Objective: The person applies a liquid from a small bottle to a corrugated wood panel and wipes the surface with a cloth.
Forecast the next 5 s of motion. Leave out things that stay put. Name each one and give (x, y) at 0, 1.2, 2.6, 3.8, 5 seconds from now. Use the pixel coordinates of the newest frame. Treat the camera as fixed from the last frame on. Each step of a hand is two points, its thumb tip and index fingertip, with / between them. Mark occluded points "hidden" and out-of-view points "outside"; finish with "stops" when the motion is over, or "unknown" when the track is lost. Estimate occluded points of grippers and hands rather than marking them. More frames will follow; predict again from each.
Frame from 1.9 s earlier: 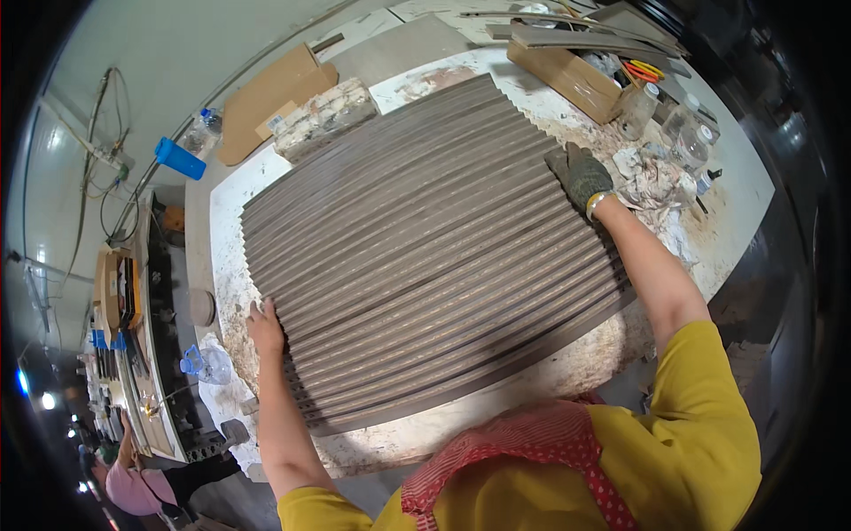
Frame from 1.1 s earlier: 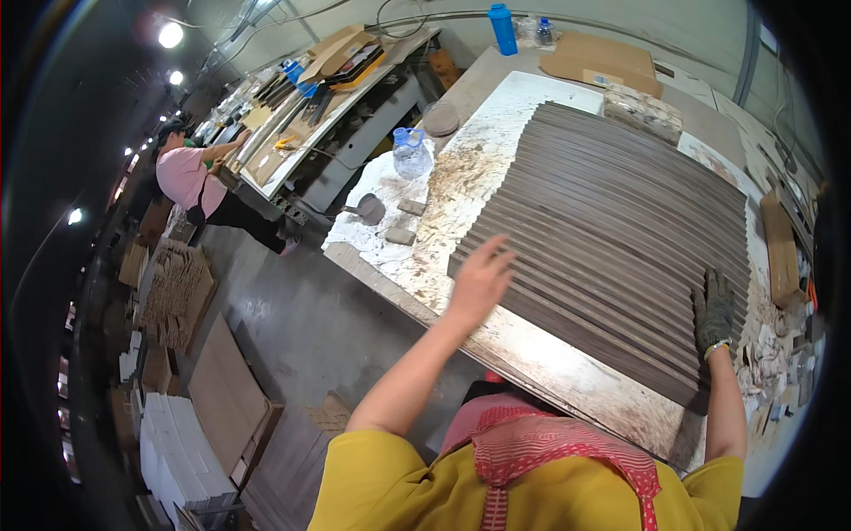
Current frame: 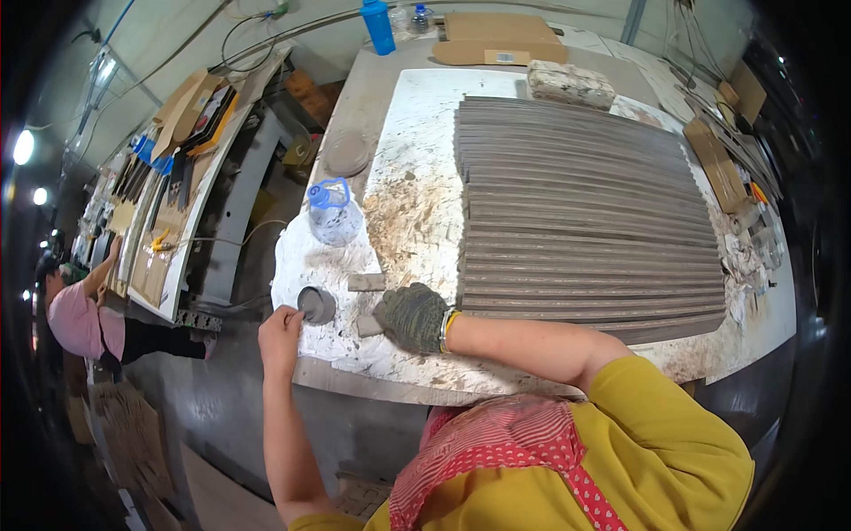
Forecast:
stained white cloth: (742, 265) (742, 265) (743, 332) (776, 311) (751, 333)
small gray sanding block: (372, 324) (405, 321) (405, 321) (405, 321) hidden
left hand: (297, 316)/(293, 322) (518, 359)/(515, 329) (640, 321)/(639, 303) (769, 275)/(755, 271) (766, 291)/(758, 296)
right hand: (395, 329)/(392, 317) (736, 263)/(755, 257) (756, 327)/(754, 309) (788, 343)/(794, 329) (750, 347)/(755, 332)

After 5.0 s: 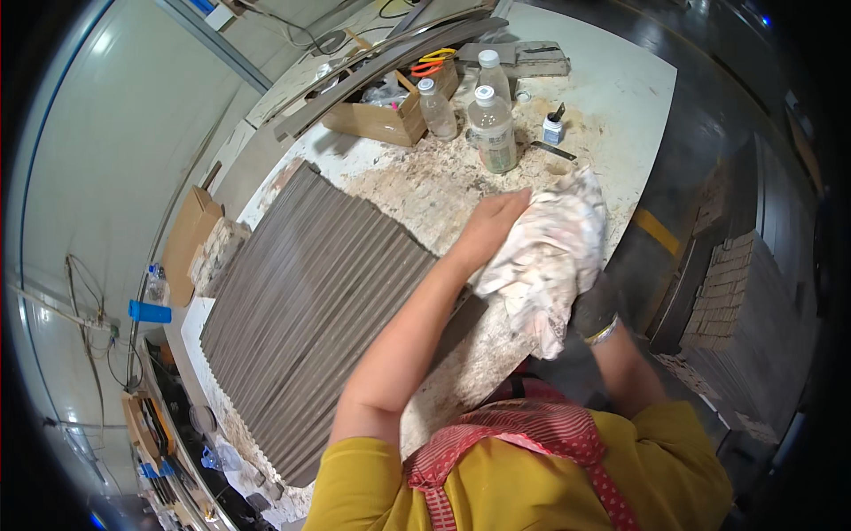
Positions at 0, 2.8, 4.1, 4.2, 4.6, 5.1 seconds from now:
stained white cloth: (548, 259) (527, 271) (551, 273) (535, 265) stops
clear plastic bottle with green and white label: (492, 131) (445, 262) (472, 263) (469, 275) (453, 236) (445, 237)
left hand: (518, 184)/(526, 188) (436, 260)/(464, 239) (433, 273)/(470, 251) (431, 279)/(469, 255) (418, 246)/(449, 221) (426, 250)/(451, 222)
right hand: (569, 269)/(568, 234) (551, 268)/(555, 241) (585, 257)/(551, 231) (572, 256)/(547, 229) (572, 263)/(554, 235) (573, 261)/(551, 235)

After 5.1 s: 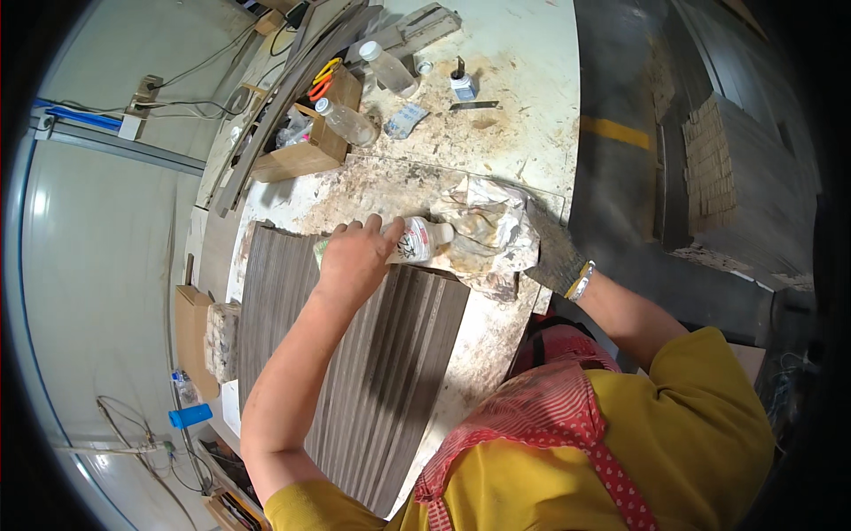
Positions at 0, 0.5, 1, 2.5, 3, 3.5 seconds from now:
stained white cloth: (489, 232) (482, 173) (522, 215) (383, 382) (382, 394) (328, 417)
clear plastic bottle with green and white label: (388, 243) (412, 174) (409, 105) (386, 129) stops
left hand: (385, 260)/(396, 223) (416, 202)/(403, 160) (436, 111)/(399, 96) unknown
right hand: (528, 208)/(498, 190) (512, 150)/(487, 146) (568, 198)/(551, 196) (411, 388)/(395, 386) (397, 393)/(382, 387) (358, 439)/(348, 429)

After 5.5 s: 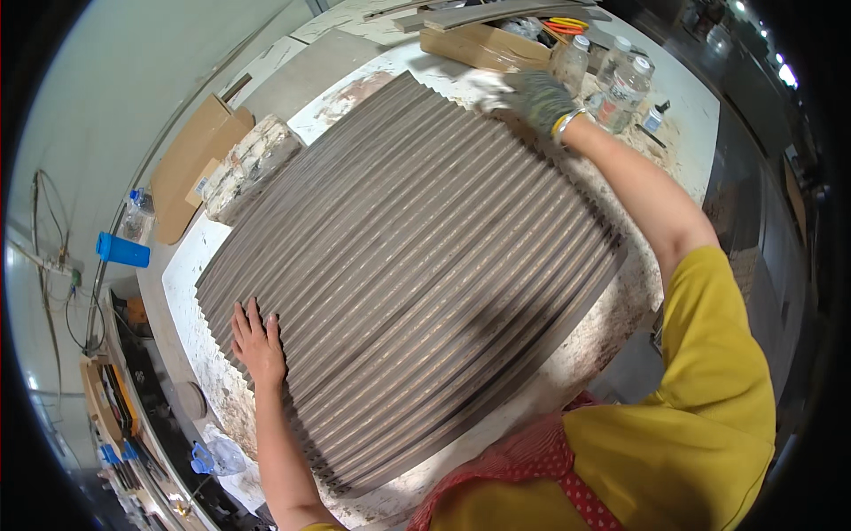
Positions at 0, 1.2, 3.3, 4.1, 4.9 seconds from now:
stained white cloth: (489, 90) (407, 78) (230, 231) (196, 243) (261, 212)
left hand: (271, 318)/(250, 302) (269, 322)/(251, 305) (209, 245)/(202, 234) (199, 256)/(199, 259) (300, 221)/(285, 204)
right hand: (485, 108)/(493, 103) (402, 95)/(397, 83) (321, 156)/(308, 144) (365, 113)/(361, 96) (374, 112)/(364, 102)

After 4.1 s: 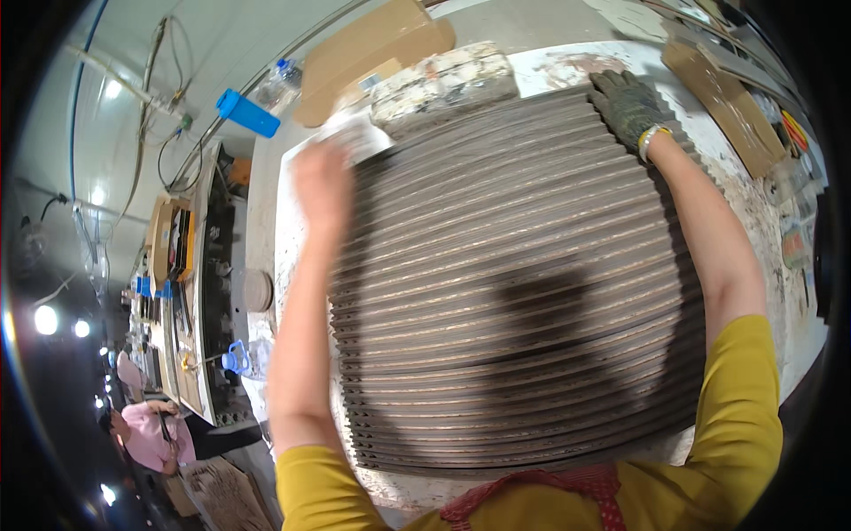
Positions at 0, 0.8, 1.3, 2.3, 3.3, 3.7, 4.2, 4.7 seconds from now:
stained white cloth: (348, 137) (447, 141) (423, 138) (333, 181) (405, 220) (385, 206) (326, 268) (439, 251)
left hand: (346, 153)/(343, 155) (490, 175)/(481, 148) (441, 145)/(434, 127) (358, 209)/(353, 185) (445, 221)/(438, 207) (377, 222)/(359, 207) (364, 280)/(360, 256) (492, 292)/(496, 257)
right hand: (598, 99)/(597, 77) (606, 103)/(597, 86) (596, 99)/(596, 79) (613, 96)/(607, 78) (610, 102)/(597, 82) (608, 93)/(611, 66) (655, 216)/(649, 175) unknown

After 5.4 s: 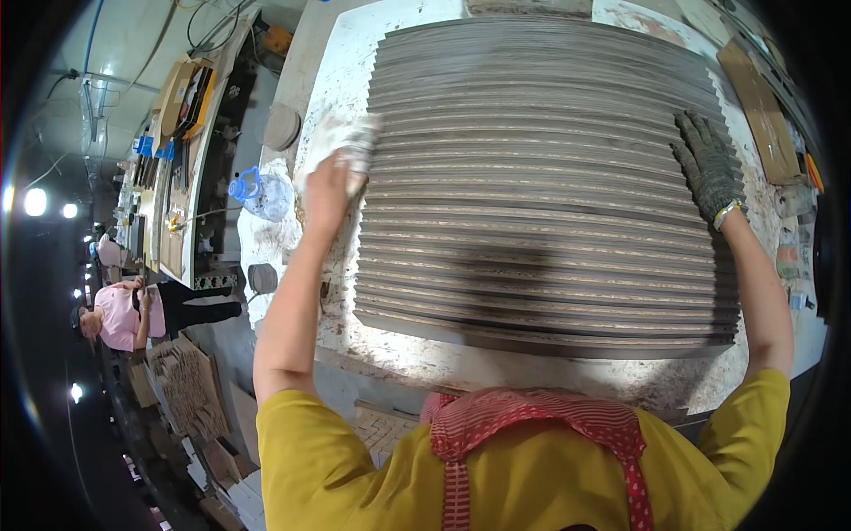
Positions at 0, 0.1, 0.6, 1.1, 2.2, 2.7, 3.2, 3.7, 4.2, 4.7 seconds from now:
stained white cloth: (340, 149) (374, 130) (357, 176) (389, 195) (496, 248) (511, 248) (509, 248) (521, 249) (538, 253) (541, 265)
left hand: (347, 164)/(344, 154) (360, 143)/(353, 126) (381, 190)/(371, 167) (436, 216)/(425, 184) (530, 306)/(534, 261) (537, 291)/(535, 232) (541, 308)/(547, 269) (550, 316)/(557, 272) (547, 321)/(563, 281) (547, 336)/(567, 295)

